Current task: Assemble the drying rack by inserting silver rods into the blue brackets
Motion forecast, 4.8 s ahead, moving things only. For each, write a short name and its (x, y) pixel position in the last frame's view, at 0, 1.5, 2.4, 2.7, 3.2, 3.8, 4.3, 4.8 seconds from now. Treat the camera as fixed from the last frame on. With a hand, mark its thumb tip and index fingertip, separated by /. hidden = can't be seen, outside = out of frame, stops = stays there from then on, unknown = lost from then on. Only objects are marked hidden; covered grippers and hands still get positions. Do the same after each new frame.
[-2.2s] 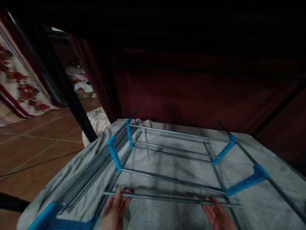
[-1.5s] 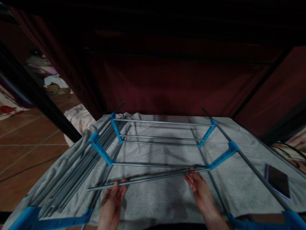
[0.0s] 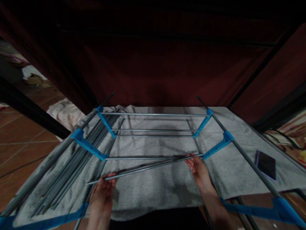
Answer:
silver metal rod: (149, 167) (157, 167) (157, 168) stops
left hand: (105, 179)/(106, 177) (109, 168)/(109, 169) (107, 171)/(108, 170) (107, 170)/(108, 172) (108, 170)/(109, 172) (109, 168)/(112, 169) stops
right hand: (193, 156)/(194, 157) (199, 163)/(199, 162) (199, 162)/(199, 162) (199, 161)/(199, 161) (199, 165)/(199, 164) stops

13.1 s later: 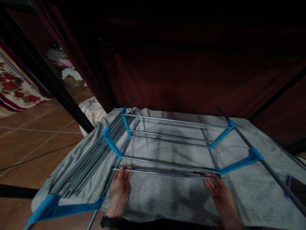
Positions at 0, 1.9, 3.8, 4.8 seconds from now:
silver metal rod: (168, 174) (165, 164) (163, 177) (165, 177)
left hand: (124, 168)/(124, 167) (113, 177)/(110, 179) (150, 183)/(155, 181) (158, 190)/(162, 186)
right hand: (215, 178)/(214, 177) (206, 151)/(207, 150) unknown

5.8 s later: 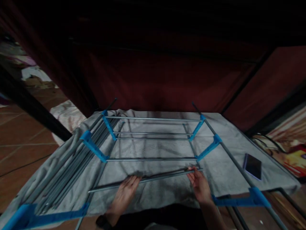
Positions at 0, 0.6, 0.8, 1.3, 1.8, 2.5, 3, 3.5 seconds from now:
silver metal rod: (152, 179) (158, 172) (158, 171) (158, 163) (161, 156) (158, 154) (154, 150) (153, 139)
left hand: (133, 186)/(142, 179) (140, 183)/(142, 179) (139, 181)/(142, 177) (137, 177)/(138, 173) (135, 176)/(137, 172) (135, 170)/(137, 167) (131, 163)/(134, 159) (126, 146)/(130, 143)
right hand: (195, 170)/(194, 169) (197, 158)/(197, 159) (195, 158)/(195, 158) (193, 143)/(195, 146) (192, 133)/(193, 132) (190, 131)/(191, 130) stops

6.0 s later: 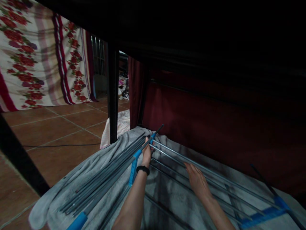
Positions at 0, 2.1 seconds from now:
silver metal rod: (194, 171) (189, 177)
left hand: (148, 138)/(152, 145) (151, 145)/(151, 146)
right hand: (192, 174)/(184, 164) (152, 152)/(152, 148)

